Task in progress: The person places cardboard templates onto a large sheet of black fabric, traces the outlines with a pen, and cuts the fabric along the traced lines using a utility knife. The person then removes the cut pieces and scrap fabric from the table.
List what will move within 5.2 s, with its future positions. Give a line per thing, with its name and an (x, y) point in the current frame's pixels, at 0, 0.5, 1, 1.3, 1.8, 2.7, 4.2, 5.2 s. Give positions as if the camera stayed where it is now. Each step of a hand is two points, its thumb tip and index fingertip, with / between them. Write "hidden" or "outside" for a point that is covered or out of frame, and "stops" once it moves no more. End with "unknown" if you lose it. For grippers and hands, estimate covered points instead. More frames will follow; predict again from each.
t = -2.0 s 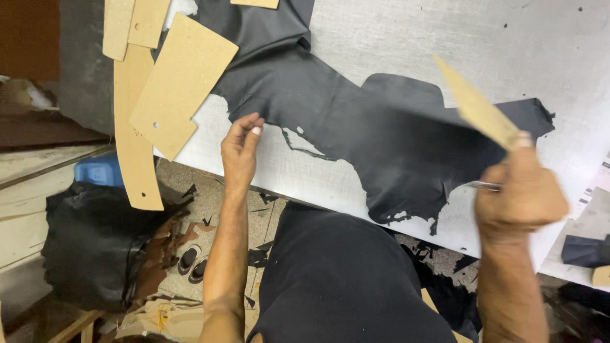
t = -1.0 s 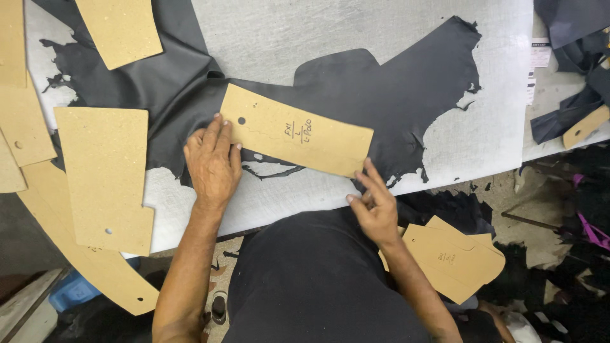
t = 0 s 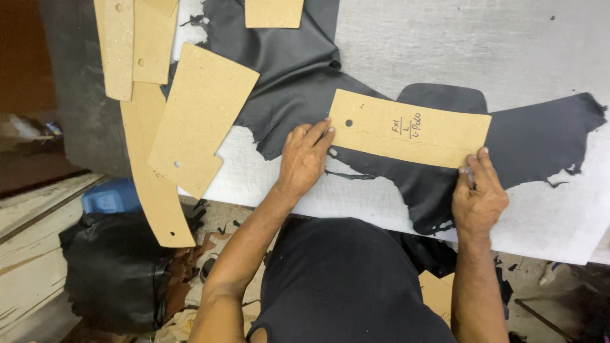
rectangular cardboard template marked FX1: (408, 129) (423, 127) (404, 133) (405, 142) (416, 135) (412, 119) (409, 129) (433, 111)
metal utility knife: (470, 177) (466, 176) (487, 151) (366, 109) (393, 111) (479, 158) (349, 150) (477, 166)
left hand: (323, 147)/(330, 130) (329, 142)/(333, 128) (377, 174)/(372, 141) (393, 192)/(389, 148) (383, 179)/(382, 140) (453, 147)/(474, 113) (367, 119)/(417, 116) (347, 134)/(340, 94)
right hand: (465, 168)/(472, 157) (466, 167)/(474, 154) (482, 163)/(487, 139) (385, 121)/(376, 106) (419, 132)/(409, 106) (479, 162)/(483, 151) (364, 164)/(357, 154) (473, 161)/(481, 142)

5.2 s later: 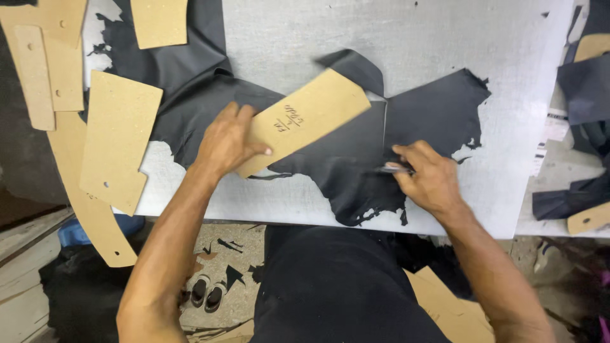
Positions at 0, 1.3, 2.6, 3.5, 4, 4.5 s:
rectangular cardboard template marked FX1: (300, 120) (256, 99) (256, 99) (256, 99) (256, 99) (252, 86)
metal utility knife: (395, 169) (464, 143) (416, 160) (466, 120) (475, 124) (500, 162)
rectangular black fabric panel: (343, 143) (373, 149) (405, 125) outside hidden hidden
left hand: (265, 151)/(251, 113) (307, 139)/(304, 134) (347, 127)/(332, 108) unknown
right hand: (390, 164)/(394, 144) (471, 140)/(490, 124) (417, 160)/(421, 144) (476, 110)/(479, 105) (483, 108)/(486, 109) (489, 143)/(496, 139)

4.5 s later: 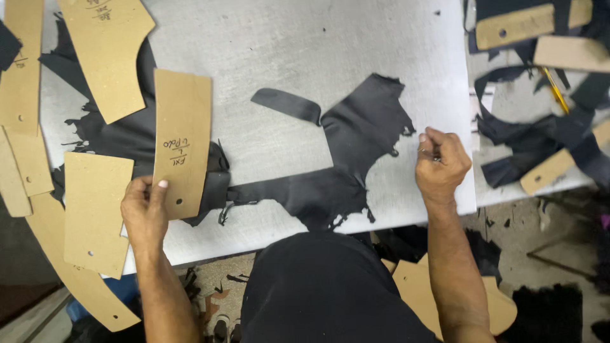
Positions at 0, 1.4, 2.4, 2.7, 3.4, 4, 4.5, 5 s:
large black fabric sheet: (124, 135) (124, 135) (124, 135) (183, 178) (180, 165) (180, 165) (180, 165) hidden
metal utility knife: (436, 154) (412, 180) (411, 172) (299, 217) (415, 168) (408, 200) (471, 159) (477, 163)
ragged black fabric offcut: (343, 167) (360, 192) (388, 186) (394, 186) (387, 168) (340, 171) (500, 46) (471, 6)
left hand: (169, 182)/(157, 179) (248, 228)/(241, 210) (266, 227)/(260, 221) (260, 207)/(257, 202) (279, 200)/(269, 191) (328, 188)/(306, 155) (455, 18)/(462, 6) outside
right hand: (422, 139)/(427, 134) (401, 189)/(423, 182) (406, 191)/(411, 170) (308, 229)/(300, 210) (401, 183)/(415, 174) (412, 199)/(413, 189) (474, 157)/(479, 157) (480, 158)/(487, 158)

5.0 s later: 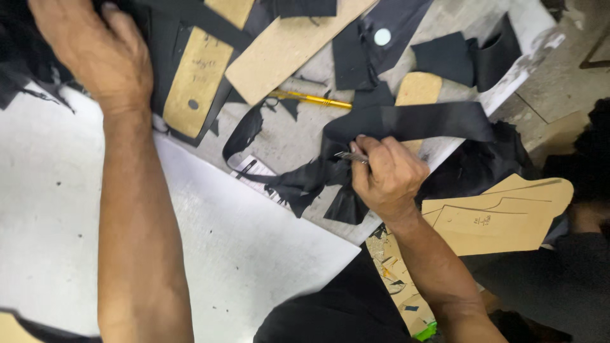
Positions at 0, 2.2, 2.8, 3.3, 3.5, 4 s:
metal utility knife: (353, 157) (492, 156) (515, 199) (500, 170) (476, 159) (469, 152)
ragged black fabric offcut: (133, 19) outside stops
curled black fabric scrap: (310, 176) (328, 177) (317, 161) (312, 146) (301, 143) (306, 140)
left hand: (100, 15)/outside (349, 202)/(342, 192) (342, 203)/(317, 205) (309, 138)/(306, 117) (318, 140)/(308, 119) (319, 137)/(306, 127)
right hand: (355, 143)/(361, 140) (459, 147)/(468, 149) (482, 180)/(487, 170) (472, 156)/(476, 152) (455, 149)/(458, 145) (451, 145)/(453, 140)

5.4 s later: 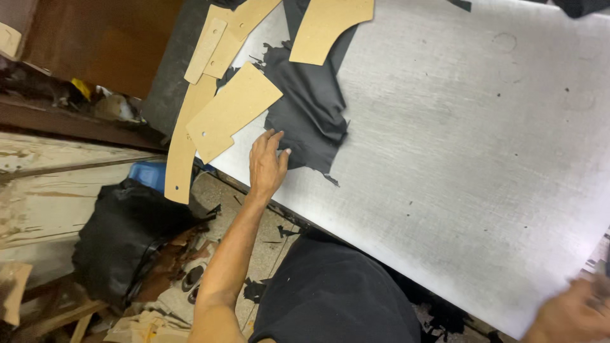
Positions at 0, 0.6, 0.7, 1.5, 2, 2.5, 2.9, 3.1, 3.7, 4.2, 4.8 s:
large black fabric sheet: (307, 105) (364, 176) (409, 215) (394, 207) (424, 278) (416, 208) (402, 214) (434, 219) (419, 208) (366, 195) (368, 193)
metal utility knife: (602, 284) (429, 260) (480, 332) outside (553, 334) outside outside outside outside hidden hidden
wide notched cardboard template: (234, 111) (247, 114) (252, 106) (251, 144) stops
left hand: (286, 151)/(279, 132) (276, 116)/(268, 98) (278, 108)/(271, 92) (405, 151)/(392, 137) (374, 221)/(374, 222) (311, 141)/(301, 138) (354, 193)/(335, 164) (394, 190)/(372, 156) (511, 302)/(539, 253) (312, 166)/(299, 139) (258, 164)/(251, 152)
right hand: (552, 246)/(562, 247) (409, 257)/(419, 261) (457, 326)/(467, 326) outside outside outside outside outside outside (418, 223)/(428, 214) (375, 192)/(392, 169)

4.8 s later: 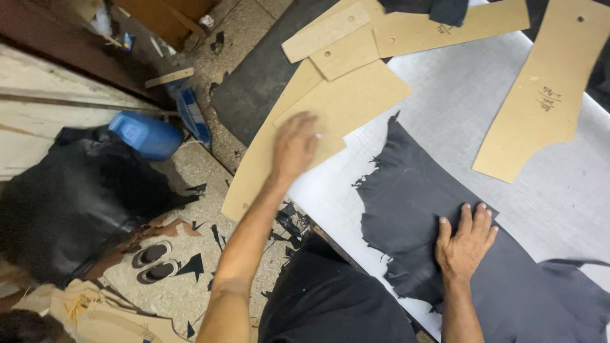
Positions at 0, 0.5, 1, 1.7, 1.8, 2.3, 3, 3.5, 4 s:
pointed cardboard template marked BX2 L: (345, 52) (345, 52) (363, 5) (316, 78) (312, 80) (306, 169) (528, 272) (589, 298) hidden
left hand: (318, 135)/(316, 116) (296, 102)/(281, 70) (346, 35)/(348, 28) (263, 100)/(264, 90) (277, 123)/(275, 110) (347, 172)/(347, 173) (410, 194)/(419, 158) (404, 190)/(413, 159) (393, 172)/(400, 143)
right hand: (440, 218)/(465, 203) (443, 193)/(462, 183) (440, 193)/(460, 183) (440, 217)/(451, 209) (419, 230)/(431, 217) (412, 261)/(406, 246) (529, 320)/(534, 311) outside unknown

